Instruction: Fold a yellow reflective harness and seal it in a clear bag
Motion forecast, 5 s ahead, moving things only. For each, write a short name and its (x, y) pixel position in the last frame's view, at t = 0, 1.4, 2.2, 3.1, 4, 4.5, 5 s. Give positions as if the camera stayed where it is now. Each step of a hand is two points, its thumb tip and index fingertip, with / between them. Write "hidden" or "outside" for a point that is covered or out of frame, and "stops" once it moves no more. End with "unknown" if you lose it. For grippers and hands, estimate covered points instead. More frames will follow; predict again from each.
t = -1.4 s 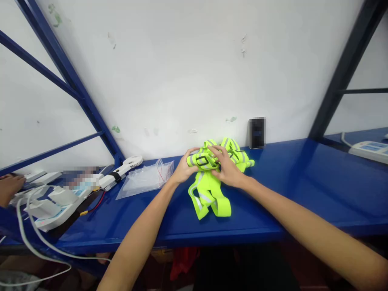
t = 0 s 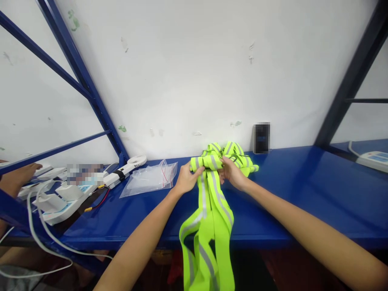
yellow reflective harness: (208, 198) (212, 206) (213, 207) stops
left hand: (203, 167)/(202, 163) (205, 167)/(204, 164) (206, 173)/(206, 167) (209, 171)/(210, 166) (212, 171)/(210, 166) (213, 170)/(212, 168) (216, 171)/(215, 168)
right hand: (219, 158)/(211, 168) (210, 169)/(209, 169) (212, 170)/(210, 167) (216, 170)/(214, 164) (213, 172)/(209, 159) stops

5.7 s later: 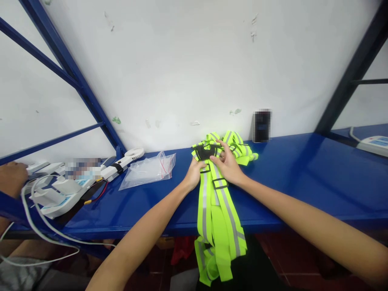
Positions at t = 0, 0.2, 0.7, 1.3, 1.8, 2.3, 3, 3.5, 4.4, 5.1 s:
left hand: (206, 164)/(205, 153) (212, 162)/(210, 156) (219, 166)/(217, 159) (216, 167)/(212, 158) (208, 163)/(203, 155) (213, 163)/(212, 157) (219, 170)/(215, 163) stops
right hand: (210, 157)/(214, 141) (214, 155)/(219, 137) (215, 154)/(222, 135) (214, 158)/(210, 152) (208, 161)/(204, 155) (211, 155)/(212, 149) (212, 157)/(213, 144) (213, 159)/(211, 146) (216, 159)/(212, 150) (215, 160)/(212, 156)

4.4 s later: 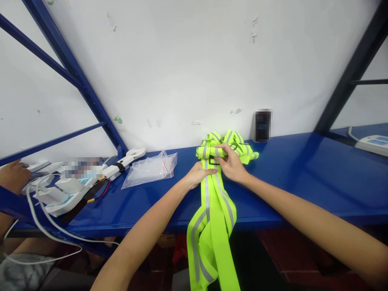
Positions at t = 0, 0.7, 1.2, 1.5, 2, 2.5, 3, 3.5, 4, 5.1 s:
yellow reflective harness: (212, 192) (211, 193) (209, 192) (212, 191) (209, 191) (211, 184) (210, 180) (209, 178) (209, 176) (207, 171)
left hand: (220, 171)/(219, 164) (219, 170)/(216, 163) (213, 160)/(215, 163) (216, 163)/(216, 162) (212, 161)/(210, 155) (207, 157)/(214, 156) (216, 164)/(215, 158) (220, 167)/(218, 162) (218, 170)/(216, 162) (208, 161)/(205, 149)
right hand: (217, 158)/(213, 149) (216, 159)/(214, 155) (216, 158)/(211, 148) (214, 157)/(210, 150) (211, 160)/(209, 152) (215, 158)/(214, 139) (213, 156)/(216, 148) (214, 155)/(216, 146) (214, 161)/(207, 155) (211, 159)/(207, 152)

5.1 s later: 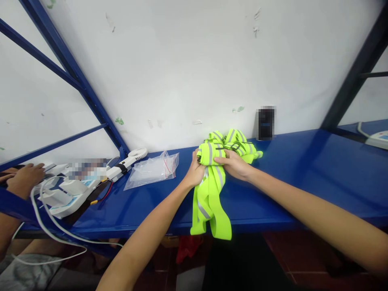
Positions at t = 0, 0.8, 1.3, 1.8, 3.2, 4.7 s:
yellow reflective harness: (210, 171) (212, 165) (215, 160) (219, 156) (238, 140) (220, 156)
left hand: (211, 161)/(208, 149) (222, 170)/(223, 165) (219, 167)/(210, 163) (216, 173)/(212, 167) (217, 174)/(216, 164) (224, 173)/(217, 158)
right hand: (214, 159)/(210, 152) (215, 154)/(214, 147) (220, 148)/(223, 141) (225, 143)/(227, 133) (245, 129)/(253, 124) (224, 147)/(227, 134)

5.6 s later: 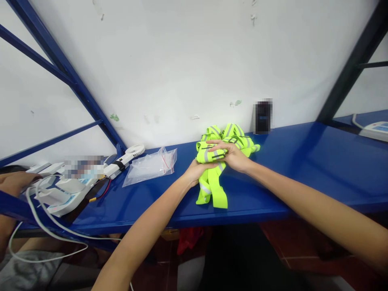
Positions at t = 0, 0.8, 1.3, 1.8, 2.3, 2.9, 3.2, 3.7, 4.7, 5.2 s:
yellow reflective harness: (210, 164) (209, 163) (205, 156) (204, 156) (205, 159) (209, 154) (209, 156) (208, 156) (208, 161) (208, 158)
left hand: (220, 165)/(216, 154) (211, 160)/(200, 141) (206, 155)/(199, 145) (205, 158)/(198, 148) (204, 163)/(201, 152) (212, 164)/(204, 142) (207, 151)/(208, 148) (206, 150)/(206, 149) (211, 164)/(207, 150) (206, 151)/(206, 150)
right hand: (214, 159)/(209, 153) (214, 160)/(209, 154) (210, 156)/(211, 140) (210, 167)/(204, 148) (210, 160)/(209, 159) (215, 150)/(213, 135) (216, 152)/(205, 144) (208, 164)/(207, 140) (213, 165)/(203, 159) (212, 162)/(206, 158)

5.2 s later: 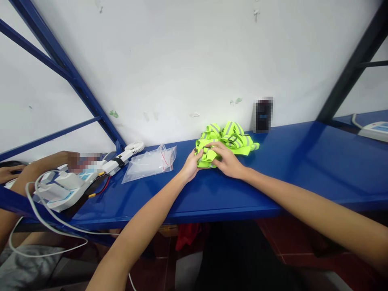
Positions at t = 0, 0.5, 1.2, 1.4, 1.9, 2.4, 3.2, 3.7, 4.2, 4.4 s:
yellow reflective harness: (207, 155) (208, 153) (209, 152) (209, 154) (210, 153) (211, 155) (209, 154) (209, 160) (211, 162) (211, 163)
clear zip bag with red line: (152, 162) (152, 162) (152, 162) (152, 162) (152, 162) (152, 162) (178, 158) (182, 162) (184, 164) (186, 165)
left hand: (206, 149)/(206, 148) (209, 150)/(206, 147) (212, 155)/(210, 147) (211, 158)/(209, 150) (206, 162)/(206, 150) (167, 159)/(161, 137) (200, 175)/(197, 139) (204, 181)/(204, 151) (205, 184)/(204, 152) (207, 185)/(208, 153)
right hand: (211, 159)/(206, 155) (210, 152)/(207, 150) (213, 147)/(208, 139) (209, 157)/(204, 143) (207, 168)/(204, 148) (205, 159)/(208, 145) (210, 147)/(207, 146) (209, 155)/(202, 148) (211, 156)/(206, 149) (212, 158)/(206, 151)

